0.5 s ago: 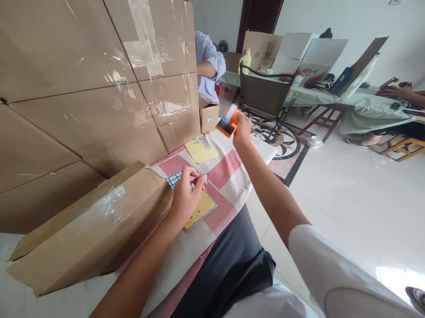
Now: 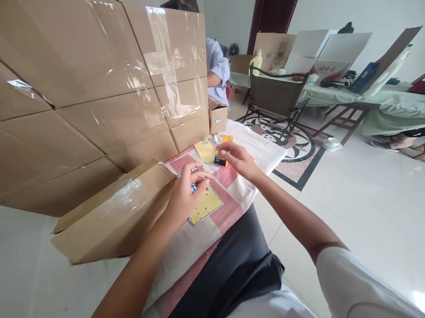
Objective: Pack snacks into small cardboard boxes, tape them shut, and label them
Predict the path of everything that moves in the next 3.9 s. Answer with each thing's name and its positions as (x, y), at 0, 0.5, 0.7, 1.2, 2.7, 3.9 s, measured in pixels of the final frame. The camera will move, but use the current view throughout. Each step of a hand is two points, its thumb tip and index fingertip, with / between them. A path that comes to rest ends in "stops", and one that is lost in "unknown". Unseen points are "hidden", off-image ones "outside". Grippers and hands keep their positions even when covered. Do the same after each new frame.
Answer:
orange and blue tape dispenser: (223, 150) (194, 161) (194, 161) (194, 161) (230, 145) (155, 185)
small cardboard box: (114, 215) (114, 215) (114, 215) (116, 210) (281, 121) hidden
strip of clear tape: (212, 170) (170, 177) (141, 188) (128, 194) hidden hidden
left hand: (208, 180)/(203, 170) (180, 200)/(173, 189) (149, 210)/(156, 202) (129, 220)/(140, 208) (233, 160)/(228, 144) (152, 202)/(143, 188)
right hand: (220, 151)/(219, 150) (154, 163)/(165, 170) (127, 170)/(136, 176) (133, 186)/(126, 172) (287, 138)/(320, 111) (236, 159)/(230, 147)

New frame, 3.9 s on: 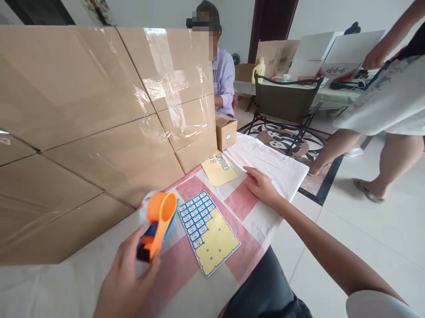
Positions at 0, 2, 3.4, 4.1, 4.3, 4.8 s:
orange and blue tape dispenser: (157, 225) (150, 239) stops

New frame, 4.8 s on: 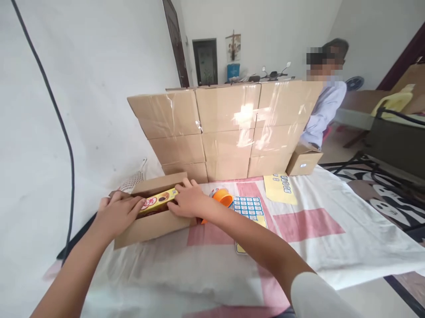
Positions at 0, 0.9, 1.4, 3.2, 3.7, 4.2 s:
small cardboard box: (156, 212) (148, 202) (150, 205) (152, 205) (154, 205) (156, 206)
left hand: (143, 201)/(145, 205) (122, 198)/(139, 197) (134, 209)/(135, 196) unknown
right hand: (164, 206)/(177, 206) (168, 197)/(171, 191) (167, 203)/(171, 194) (182, 183)/(176, 167) (178, 183)/(178, 180) (175, 190)/(171, 189)

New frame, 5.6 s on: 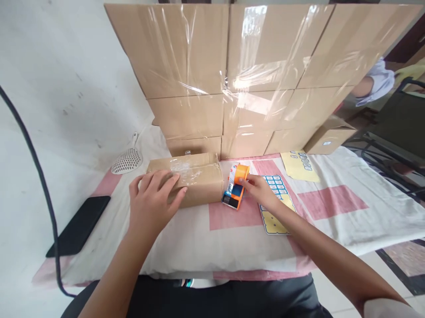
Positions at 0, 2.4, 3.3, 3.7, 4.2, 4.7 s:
orange and blue tape dispenser: (236, 185) (265, 163) (249, 177) stops
small cardboard box: (186, 180) (178, 187) (178, 187) (178, 187) (182, 180) (183, 179)
strip of clear tape: hidden (241, 201) (212, 189) (184, 165) stops
left hand: (181, 189)/(181, 177) (234, 214)/(234, 223) (210, 198)/(212, 201) (188, 174)/(190, 174) (185, 177)/(182, 164) (184, 177)/(191, 173)
right hand: (240, 179)/(239, 185) (275, 152)/(264, 161) (206, 185)/(216, 188) (182, 158)/(187, 163) (188, 154)/(191, 159) (190, 161)/(196, 144)

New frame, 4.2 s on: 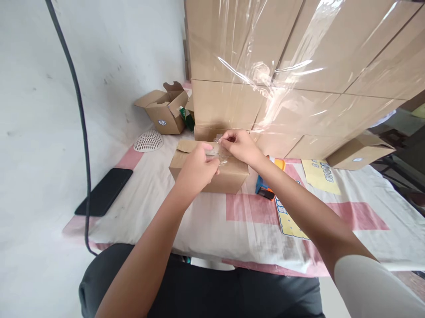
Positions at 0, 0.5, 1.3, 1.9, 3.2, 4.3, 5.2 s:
small cardboard box: (209, 167) (208, 166) (201, 162) (201, 162) (201, 162) (201, 162) hidden
yellow sheet of blue labels: (292, 216) (292, 216) (291, 207) (303, 210) (303, 220) (301, 205) (301, 205)
small blue and white label: hidden hidden hidden hidden (312, 206) (280, 195) (239, 165)
left hand: (216, 164)/(213, 151) (215, 164)/(220, 161) (268, 222)/(269, 214) (296, 220)/(303, 216) (301, 204)/(316, 201) (278, 197)/(277, 198) unknown
right hand: (220, 142)/(222, 148) (217, 150)/(225, 134) (296, 201)/(303, 192) (315, 204)/(316, 216) (324, 213)/(328, 227) (316, 207)/(314, 203) (238, 168)/(236, 163)

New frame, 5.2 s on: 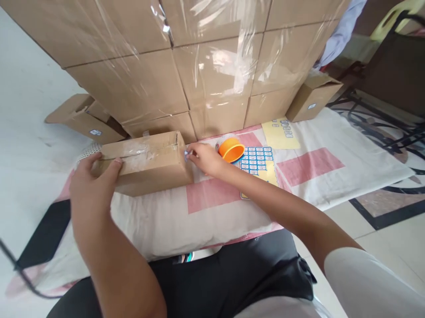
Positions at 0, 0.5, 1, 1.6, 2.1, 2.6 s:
small cardboard box: hidden hidden (275, 185) (327, 114) (321, 112) (307, 96)

